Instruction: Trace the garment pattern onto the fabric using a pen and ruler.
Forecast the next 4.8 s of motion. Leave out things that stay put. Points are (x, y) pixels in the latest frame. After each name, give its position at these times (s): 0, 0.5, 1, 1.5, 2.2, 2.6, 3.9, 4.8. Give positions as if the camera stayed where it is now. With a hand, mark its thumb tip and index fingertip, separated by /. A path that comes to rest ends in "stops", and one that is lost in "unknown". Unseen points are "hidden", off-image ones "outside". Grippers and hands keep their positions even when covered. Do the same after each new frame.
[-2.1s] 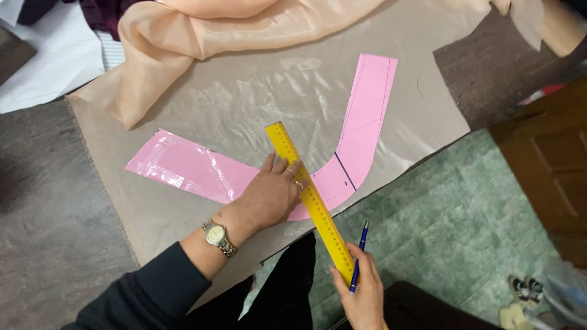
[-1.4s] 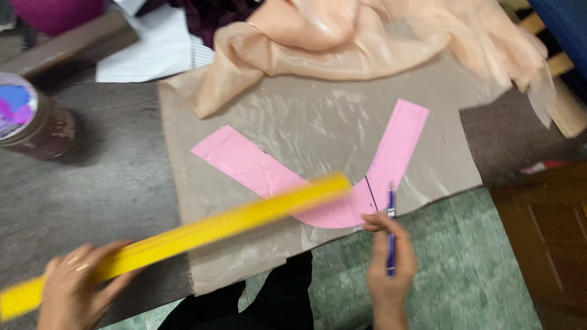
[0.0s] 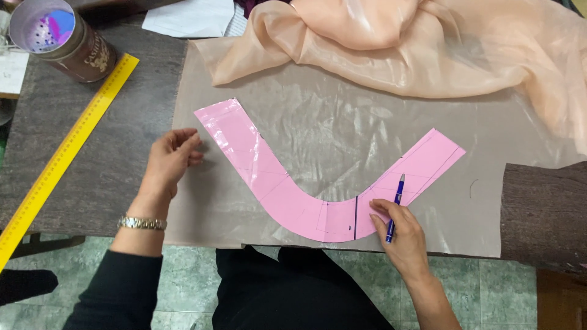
left hand: (196, 137)/(196, 133) (192, 111)/(193, 110) (189, 107)/(188, 105) (190, 106)/(189, 105) (185, 107)/(190, 106) (177, 99)/(189, 102) (190, 106)/(203, 115) (258, 174)/(248, 167)
right hand: (372, 218)/(372, 204) (377, 215)/(373, 204) (377, 211)/(373, 200) (377, 211)/(373, 201) (377, 215)/(372, 205) (377, 214)/(373, 204) (376, 208)/(371, 203) (376, 206)/(370, 203)

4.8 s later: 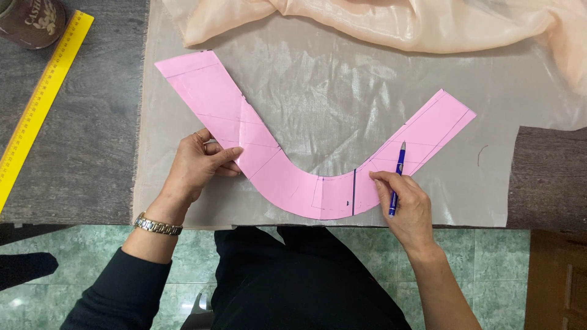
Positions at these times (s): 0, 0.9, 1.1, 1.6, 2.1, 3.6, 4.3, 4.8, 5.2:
blue pen: (397, 179) (447, 184) (448, 184) (447, 183) (447, 182) (535, 113) (499, 138) (516, 129) (528, 126)
right hand: (377, 180)/(371, 176) (428, 182)/(422, 178) (429, 181)/(424, 177) (428, 178)/(423, 174) (428, 179)/(422, 174) (579, 88)/(509, 112) (494, 112)/(481, 111) (533, 94)/(521, 105) (568, 122)/(539, 123)

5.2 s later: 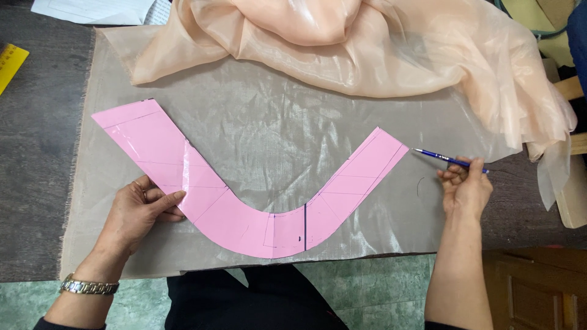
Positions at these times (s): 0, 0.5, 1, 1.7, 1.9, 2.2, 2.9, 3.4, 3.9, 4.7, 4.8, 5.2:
blue pen: (451, 160) (445, 165) (443, 164) (444, 165) (443, 164) (442, 164) (305, 215) (301, 213) stops
right hand: (479, 158)/(459, 158) (473, 163)/(453, 164) (472, 163)/(451, 163) (471, 164)/(452, 165) (471, 164)/(451, 165) (451, 162)/(454, 166) (276, 241)/(281, 230) (273, 240)/(278, 229) (270, 240)/(275, 230) stops

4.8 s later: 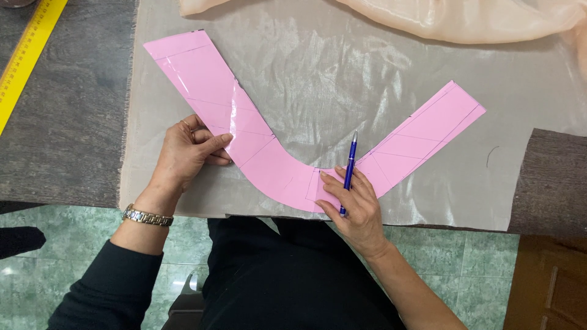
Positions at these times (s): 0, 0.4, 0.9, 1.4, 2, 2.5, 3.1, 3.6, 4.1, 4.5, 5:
blue pen: (349, 173) (350, 173) (350, 173) (348, 173) (347, 173) (348, 171) (348, 173) (348, 173) (349, 175) (349, 173) (357, 187)
left hand: (231, 137)/(221, 129) (234, 136)/(222, 130) (233, 136)/(221, 129) (233, 137)/(222, 130) (233, 137)/(221, 129) (234, 136)/(221, 129) (218, 132)/(202, 125) (293, 180)/(282, 141) (269, 143)/(227, 89) (300, 173)/(297, 169) (302, 208)/(319, 186)
right hand: (316, 200)/(323, 188) (315, 200)/(324, 188) (316, 200)/(324, 188) (316, 199)/(323, 188) (316, 200)/(322, 189) (317, 200)/(324, 188) (317, 201)/(325, 188) (317, 201)/(324, 182) (319, 202)/(326, 185) (318, 198)/(324, 178) (332, 210)/(334, 200)

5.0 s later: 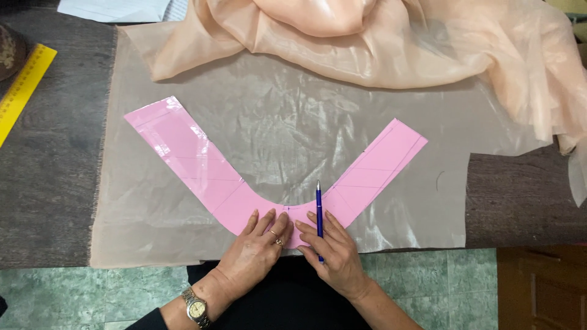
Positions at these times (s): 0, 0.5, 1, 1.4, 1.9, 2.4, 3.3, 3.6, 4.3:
blue pen: (319, 222) (378, 185) (353, 195) (310, 211) (312, 210) (311, 210) (428, 209) (480, 246) (469, 244)
left hand: (274, 246)/(288, 223) (272, 247)/(293, 224) (272, 243)/(293, 224) (274, 241)/(287, 227) (262, 230)/(275, 231) (243, 214)/(257, 216) (201, 217)/(192, 187) (173, 236)/(144, 203) (178, 239)/(152, 204)
right hand: (299, 245)/(299, 236) (352, 207)/(355, 188) (323, 218)/(330, 199) (289, 233)/(288, 224) (289, 234)/(293, 226) (290, 235)/(295, 228) (411, 220)/(403, 208) (460, 252)/(459, 236) (453, 251)/(451, 235)

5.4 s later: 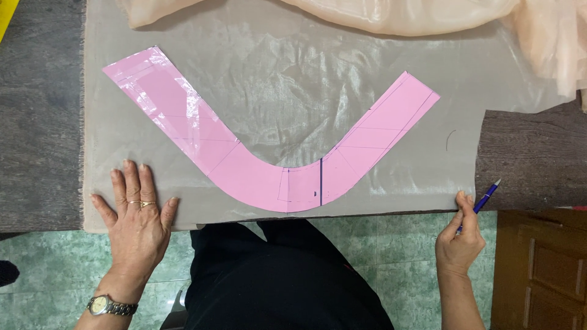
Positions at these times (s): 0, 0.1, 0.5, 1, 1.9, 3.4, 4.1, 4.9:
blue pen: (480, 205) (480, 205) (480, 206) (481, 206) (480, 204) (432, 220) (290, 251) (288, 244)
left hand: (175, 202)/(142, 167) (174, 203)/(143, 166) (175, 202)/(144, 167) (175, 203)/(144, 167) (177, 203)/(143, 167) (195, 223)/(193, 218) (192, 225)/(190, 223) (197, 225)/(201, 223)
right hand: (463, 211)/(461, 197) (462, 211)/(461, 196) (463, 211)/(462, 197) (464, 212)/(461, 198) (462, 212)/(461, 198) (417, 189)/(415, 194) (263, 228)/(259, 225) (265, 227)/(257, 221)

